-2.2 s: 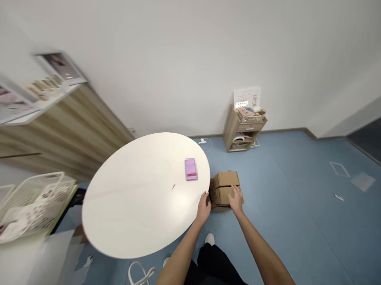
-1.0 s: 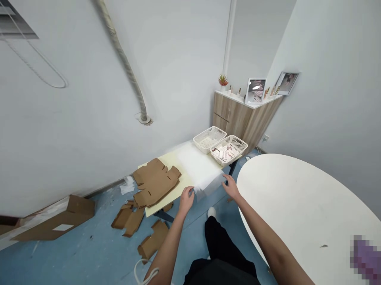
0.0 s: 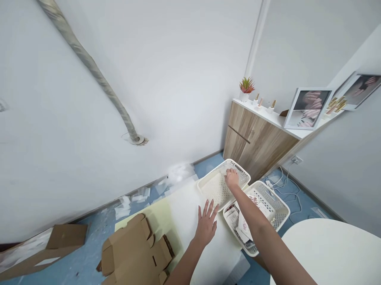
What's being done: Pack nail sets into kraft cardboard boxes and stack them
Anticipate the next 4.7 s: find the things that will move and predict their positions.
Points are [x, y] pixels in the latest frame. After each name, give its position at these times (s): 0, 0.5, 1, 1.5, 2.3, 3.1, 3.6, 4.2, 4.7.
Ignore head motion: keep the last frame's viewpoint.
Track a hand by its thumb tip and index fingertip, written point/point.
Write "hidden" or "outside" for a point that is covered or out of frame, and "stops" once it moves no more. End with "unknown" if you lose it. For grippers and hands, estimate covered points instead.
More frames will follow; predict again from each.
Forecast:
clear plastic hinged case: [229, 177] [221, 183] [229, 263] outside hidden hidden hidden outside outside
left hand: [213, 221]/[219, 205] [213, 207]/[207, 192] [233, 265]/[226, 233] outside unknown
right hand: [226, 175]/[225, 173] [222, 187]/[222, 187] [236, 275]/[236, 265] outside unknown

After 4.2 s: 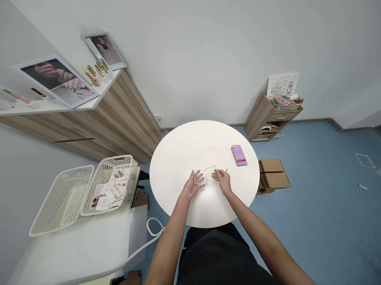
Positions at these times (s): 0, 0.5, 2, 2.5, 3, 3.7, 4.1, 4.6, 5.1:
clear plastic hinged case: [205, 176] [205, 181] [191, 185] stops
white card of brownish press-on nails: hidden hidden [119, 179] [119, 179] [119, 179] [119, 179] [120, 174] [118, 173] [125, 167]
left hand: [194, 169]/[200, 170] [189, 179]/[192, 180] [115, 208]/[109, 203] [113, 208]/[108, 201] [114, 209]/[114, 200] [110, 203]/[104, 195] [106, 204]/[111, 205] [108, 193]/[107, 191] [107, 199]/[109, 195]
right hand: [215, 169]/[213, 172] [216, 176]/[215, 177] [116, 199]/[108, 191] [110, 184]/[113, 184] [121, 183]/[122, 180] [110, 185]/[112, 184] [108, 171]/[113, 169] [108, 166]/[117, 165] [118, 165]/[119, 158]

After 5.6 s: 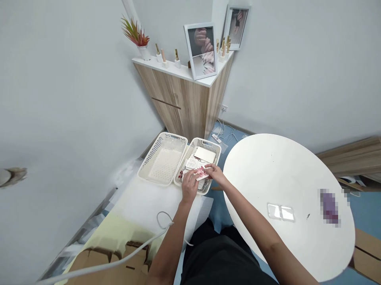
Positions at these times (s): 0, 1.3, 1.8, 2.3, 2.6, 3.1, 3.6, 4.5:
clear plastic hinged case: [280, 212] [286, 210] [282, 208] [288, 220] [288, 220] [286, 218] [284, 216] [285, 191]
card of pink press-on nails: [200, 173] [275, 208] [275, 208] [288, 222] [288, 222] [285, 220] [284, 217] [285, 191]
left hand: [197, 178]/[201, 174] [271, 213]/[270, 200] [271, 213]/[269, 200] [281, 224]/[278, 213] [283, 233]/[288, 221] [281, 234]/[287, 223] [277, 233]/[286, 222] [259, 216]/[259, 207]
right hand: [203, 168]/[205, 168] [304, 216]/[301, 214] [296, 216]/[291, 210] [291, 216]/[284, 210] [290, 234]/[284, 221] [288, 237]/[285, 223] [287, 236]/[284, 221] [282, 196]/[281, 188]

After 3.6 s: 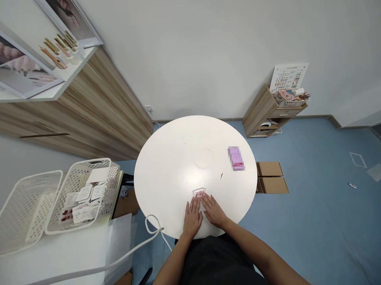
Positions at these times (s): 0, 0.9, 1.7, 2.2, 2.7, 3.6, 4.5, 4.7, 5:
clear plastic hinged case: [200, 194] [197, 171] [195, 175] [195, 175] [195, 175] [195, 175] [196, 170] [198, 171] [186, 191]
card of pink press-on nails: [200, 195] [197, 171] [195, 175] [195, 175] [195, 175] [195, 175] [196, 170] [198, 171] [186, 191]
white foam wrapping sheet: [57, 257] [57, 257] [57, 257] [57, 257] [52, 283] [173, 210] [183, 195] [186, 197] [186, 197]
left hand: [199, 212]/[201, 199] [178, 208]/[178, 198] outside/[86, 278] outside outside [164, 209]/[166, 204] [191, 222]/[185, 202] [192, 222]/[188, 203] [196, 224]/[192, 205]
right hand: [206, 210]/[200, 198] [197, 176]/[195, 169] [110, 261]/[102, 257] [102, 275]/[93, 273] outside/[68, 273] [179, 199]/[180, 201] [198, 177]/[199, 165] [198, 176]/[201, 164] [189, 196]/[187, 182]

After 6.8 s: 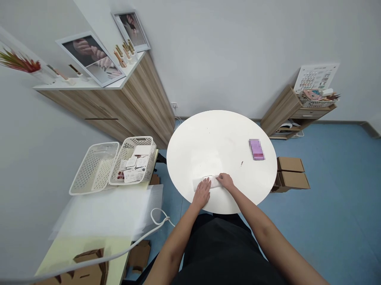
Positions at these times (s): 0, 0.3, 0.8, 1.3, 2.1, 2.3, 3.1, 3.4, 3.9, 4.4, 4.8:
left hand: [208, 192]/[213, 181] [205, 189]/[210, 178] [207, 192]/[210, 184] [204, 178]/[204, 176] [205, 192]/[212, 180] [207, 193]/[212, 181] [195, 188]/[194, 186] [200, 182]/[200, 184] [208, 186]/[211, 180] [208, 191]/[212, 183] [207, 187]/[212, 179]
right hand: [218, 177]/[219, 180] [218, 177]/[217, 174] [215, 188]/[212, 188] [212, 176]/[210, 173] [222, 182]/[225, 181] [220, 181]/[221, 181] [213, 186]/[208, 177] [212, 186]/[207, 178] [214, 187]/[209, 183] [216, 185]/[208, 178] [214, 180]/[208, 175]

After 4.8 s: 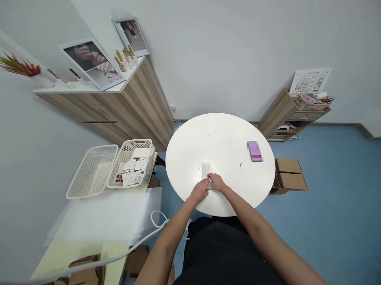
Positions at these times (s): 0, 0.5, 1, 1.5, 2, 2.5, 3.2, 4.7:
flat kraft cardboard box blank: [80, 272] [80, 272] [80, 272] [80, 272] [80, 272] [80, 272] outside [175, 170]
left hand: [206, 189]/[211, 181] [206, 174]/[207, 171] [202, 174]/[204, 167] [178, 205]/[178, 196] [126, 254]/[126, 247] outside outside [167, 191]/[172, 187]
right hand: [213, 182]/[207, 178] [217, 181]/[212, 171] [216, 182]/[208, 172] [212, 177]/[210, 173] [177, 193]/[175, 190] [113, 275]/[104, 280] outside [194, 164]/[191, 166]

